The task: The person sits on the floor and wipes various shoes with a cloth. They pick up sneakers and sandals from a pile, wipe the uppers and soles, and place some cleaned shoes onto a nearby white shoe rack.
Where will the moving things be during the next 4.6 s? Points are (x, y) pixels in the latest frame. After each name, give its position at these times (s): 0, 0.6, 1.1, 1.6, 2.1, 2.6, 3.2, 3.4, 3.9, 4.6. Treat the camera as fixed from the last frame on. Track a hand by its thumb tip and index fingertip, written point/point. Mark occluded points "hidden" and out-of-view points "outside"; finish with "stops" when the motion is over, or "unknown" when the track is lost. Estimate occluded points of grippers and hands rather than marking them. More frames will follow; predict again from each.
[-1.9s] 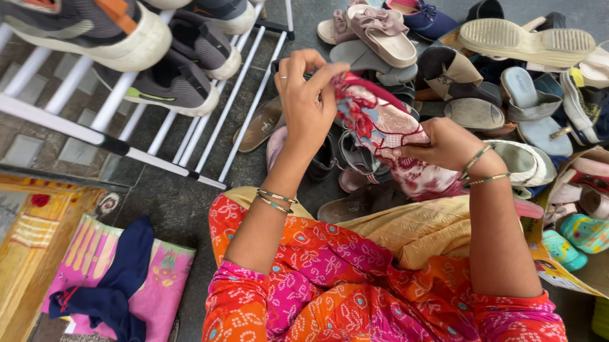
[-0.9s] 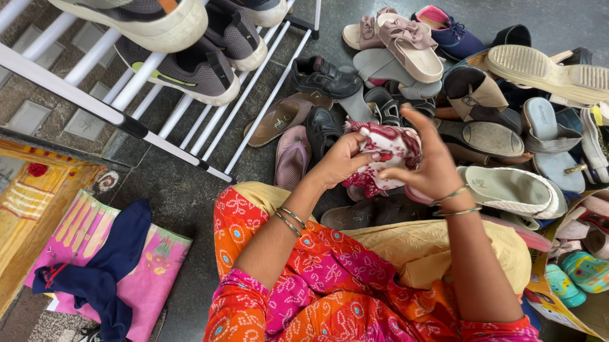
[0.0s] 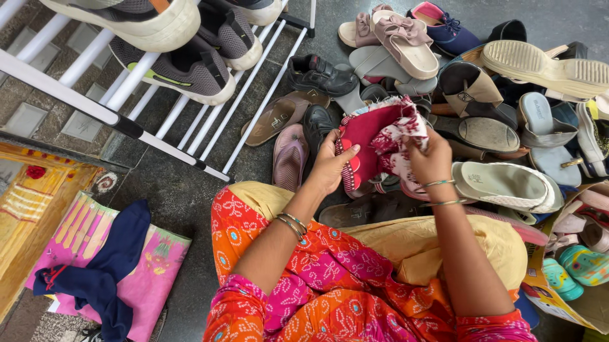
red and white floral cloth: (383, 144) (359, 126) (377, 138) (376, 132) (434, 126) (430, 126) (436, 122) (494, 123) (598, 173) (528, 206)
left hand: (358, 144)/(351, 127) (340, 132)/(339, 112) (367, 155)/(362, 110) (349, 139)/(353, 117) (338, 132)/(341, 131) (348, 133)/(352, 131) stops
right hand: (403, 137)/(404, 126) (362, 162)/(358, 145) (361, 167)/(370, 127) (376, 161)/(373, 132) (438, 149)/(432, 117) (432, 150)/(426, 119) (443, 146)/(434, 119) (517, 139)/(506, 120) outside (524, 178)/(559, 163)

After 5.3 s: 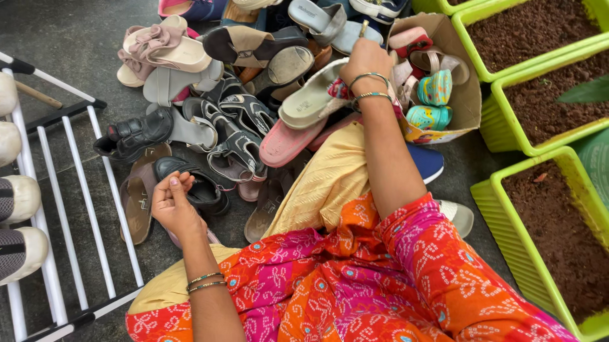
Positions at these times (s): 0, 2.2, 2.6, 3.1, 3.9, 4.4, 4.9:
red and white floral cloth: (343, 89) hidden (282, 137) (259, 111) (252, 81) (208, 170) (207, 99)
blue sneaker with white stripes: (426, 163) (272, 128) (246, 174) (253, 154) (216, 139) (203, 135) (190, 145)
left hand: (174, 177)/(177, 173) (230, 216)/(228, 213) (284, 219)/(285, 221) (267, 180)/(268, 174) (235, 170)/(231, 163) (191, 174)/(203, 162) (177, 174)/(193, 157)
right hand: (353, 63)/(358, 57) (324, 84)/(306, 81) (268, 154)/(257, 162) (255, 95)/(260, 89) (260, 82)/(260, 89) (218, 174)/(190, 160) (228, 115)/(195, 94)

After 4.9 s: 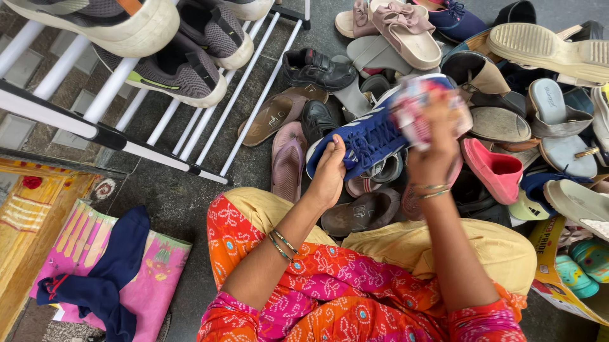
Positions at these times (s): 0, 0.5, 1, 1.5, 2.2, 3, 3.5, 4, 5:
red and white floral cloth: (425, 110) (383, 136) (393, 148) (347, 159) (407, 141) (334, 155) (425, 136) (349, 160) (396, 133)
blue sneaker with white stripes: (376, 131) (364, 133) (376, 146) (395, 148) (383, 155) (393, 150) (386, 154) (401, 145) (379, 135)
left hand: (336, 138)/(355, 135) (350, 152)/(351, 141) (378, 186)/(374, 165) (373, 190)/(378, 173) (372, 190)/(380, 179) (381, 190)/(385, 172) (368, 186)/(376, 175) (376, 186)/(376, 162) (364, 162)/(366, 156)
right hand: (424, 135)/(424, 99) (390, 147)/(389, 126) (388, 152)/(384, 137) (360, 178)/(343, 155) (415, 156)/(406, 134) (341, 175)/(319, 158) (428, 161)/(415, 128) (350, 181)/(337, 159) (393, 147)/(398, 124)

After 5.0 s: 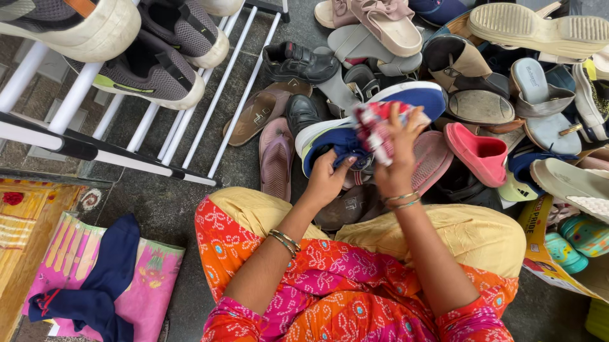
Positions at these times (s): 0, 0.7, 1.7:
red and white floral cloth: (383, 128) (411, 92) (375, 126)
blue sneaker with white stripes: (366, 130) (382, 134) (365, 119)
left hand: (353, 159)/(354, 152) (344, 156)/(354, 151) (337, 144)/(343, 140)
right hand: (381, 142)/(384, 119) (419, 121)/(413, 81) (377, 148)/(386, 114)

